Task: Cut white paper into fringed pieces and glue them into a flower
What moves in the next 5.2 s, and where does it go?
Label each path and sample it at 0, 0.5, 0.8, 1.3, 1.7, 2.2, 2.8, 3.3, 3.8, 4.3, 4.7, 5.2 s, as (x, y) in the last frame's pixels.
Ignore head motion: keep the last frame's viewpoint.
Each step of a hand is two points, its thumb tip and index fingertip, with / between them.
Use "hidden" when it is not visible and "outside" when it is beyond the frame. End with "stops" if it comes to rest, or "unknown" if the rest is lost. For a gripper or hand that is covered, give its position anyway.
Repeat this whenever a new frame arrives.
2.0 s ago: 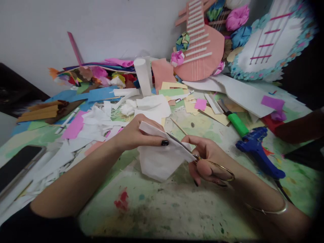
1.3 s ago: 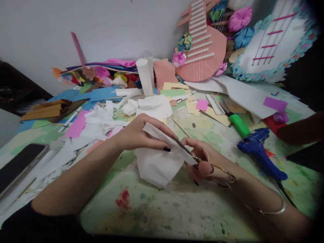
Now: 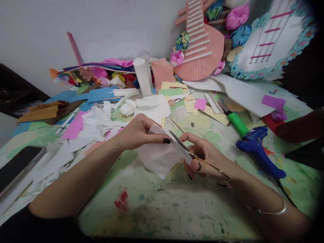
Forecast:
gold-handled scissors: (192, 155) (192, 157) (192, 159) (192, 158) (192, 159) (195, 159) (191, 161) (189, 159) (190, 152) (196, 132) (193, 134) (191, 136)
small white paper sheet: (160, 154) (161, 156) (161, 155) (158, 156) (155, 158) (157, 161) (155, 163) (154, 162) (154, 161) (153, 138) (150, 141) (148, 141)
narrow white paper strip: hidden hidden hidden hidden hidden hidden hidden hidden (170, 141) (156, 120) (158, 125) (154, 125)
left hand: (169, 141)/(169, 140) (168, 146)/(174, 143) (168, 147)/(172, 144) (167, 147)/(171, 145) (167, 148)/(170, 147) (168, 150)/(173, 142) (174, 158)/(178, 153) (174, 156)/(175, 151) (175, 151)/(174, 146) (154, 126)/(155, 115) (152, 123)/(154, 124) (145, 128)/(153, 120)
right hand: (192, 166)/(179, 149) (194, 169)/(176, 151) (196, 168)/(177, 152) (189, 168)/(179, 153) (193, 171)/(179, 153) (195, 168)/(179, 155) (191, 168)/(174, 156) (183, 172)/(173, 155) (186, 156)/(174, 145) (188, 131)/(185, 132) (183, 137)/(186, 135) (182, 139)/(183, 137)

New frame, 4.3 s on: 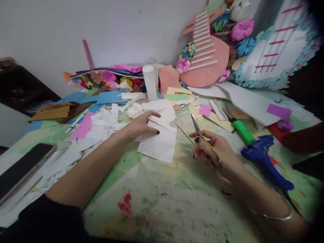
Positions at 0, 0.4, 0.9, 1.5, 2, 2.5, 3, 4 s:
gold-handled scissors: (201, 138) (198, 139) stops
small white paper sheet: (159, 142) (156, 144) (154, 144) (153, 144) (153, 144) (153, 143) (157, 140) (168, 145)
narrow white paper strip: (162, 124) (164, 129) (159, 128) (157, 118) hidden hidden hidden hidden
left hand: (160, 130)/(161, 119) (158, 127)/(159, 128) (150, 131)/(158, 124) (150, 114)/(151, 118) (133, 111)/(128, 100) (155, 132)/(149, 127) (159, 125)/(156, 122) (167, 135)/(157, 132)
right hand: (193, 137)/(190, 137) (189, 142)/(191, 140) (187, 144)/(188, 142) (187, 144)/(188, 141) (188, 142)/(191, 141) (190, 144)/(190, 140) (190, 148)/(191, 140) (197, 142)/(196, 133)

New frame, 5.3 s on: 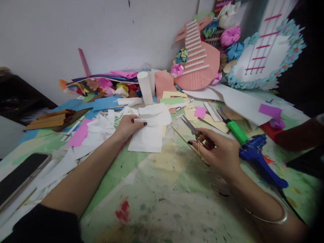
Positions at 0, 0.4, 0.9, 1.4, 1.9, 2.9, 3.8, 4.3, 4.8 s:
gold-handled scissors: (197, 134) (196, 135) (195, 134) (193, 137) (189, 140) (205, 133) stops
small white paper sheet: (147, 136) (148, 134) (148, 133) (147, 134) (147, 134) (147, 132) (149, 119) stops
wrinkled white paper sheet: (155, 113) (155, 113) (155, 113) (158, 116) (163, 94) (172, 160) (170, 163) (172, 158) (164, 154)
left hand: (148, 122)/(143, 122) (145, 123)/(142, 122) (145, 117)/(141, 117) (148, 110)/(142, 105) (156, 80)/(155, 73) (156, 121)/(155, 117) (173, 143)/(166, 138) (172, 185)/(173, 182) (157, 171)/(163, 165)
right hand: (193, 142)/(196, 133) (192, 142)/(194, 135) (193, 142)/(195, 133) (197, 144)/(195, 140) (197, 148)/(193, 144) (201, 149)/(185, 141) (191, 150)/(186, 141) (190, 147)/(186, 138) (173, 175)/(164, 166)

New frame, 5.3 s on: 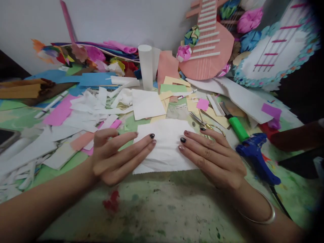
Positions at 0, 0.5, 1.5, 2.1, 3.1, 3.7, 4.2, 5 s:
wrinkled white paper sheet: (165, 146) (165, 138) stops
left hand: (138, 148)/(157, 146) (146, 144)/(153, 139) (151, 159)/(148, 160) (150, 152)/(141, 155) (149, 153)/(139, 156) (147, 154)/(138, 156) (147, 153)/(137, 156) (148, 153)/(138, 153)
right hand: (193, 154)/(178, 150) (190, 146)/(175, 146) (185, 152)/(184, 152) (189, 149)/(197, 153) (190, 148)/(194, 152) (192, 149)/(193, 152) stops

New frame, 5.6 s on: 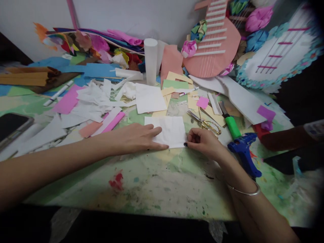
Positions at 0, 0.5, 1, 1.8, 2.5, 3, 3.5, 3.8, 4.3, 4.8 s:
left hand: (150, 140)/(167, 147) (159, 138)/(177, 146) (170, 140)/(188, 146) (147, 146)/(172, 147) (146, 163)/(155, 153) (177, 191)/(164, 152) (166, 189)/(150, 148) (159, 183)/(145, 149) (165, 175)/(161, 152) (165, 174)/(163, 149)
right hand: (188, 144)/(191, 143) (189, 144)/(190, 144) (192, 141)/(189, 139) (186, 144)/(189, 144) (187, 145)/(189, 145) (187, 144)/(189, 145) (188, 145)/(189, 145) (193, 145)/(189, 145) (169, 172)/(161, 153) (174, 168)/(175, 149)

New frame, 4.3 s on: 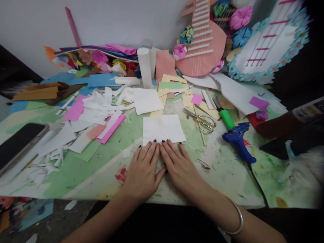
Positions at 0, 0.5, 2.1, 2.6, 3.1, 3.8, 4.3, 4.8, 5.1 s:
gold-handled scissors: (198, 119) (198, 119) (198, 119) (198, 119) (198, 119) (200, 112) (191, 119) (191, 119) (198, 117)
wrinkled white paper sheet: (163, 130) (162, 130) (163, 131) (163, 131) (163, 131) (163, 132) (159, 114) (162, 116) (163, 113)
right hand: (167, 164)/(159, 148) (172, 161)/(173, 143) (178, 162)/(183, 144) (178, 161)/(182, 143) (202, 136)/(199, 119) (203, 120)/(204, 111) (180, 121)/(188, 123) (180, 122)/(187, 124) (183, 122)/(191, 123)

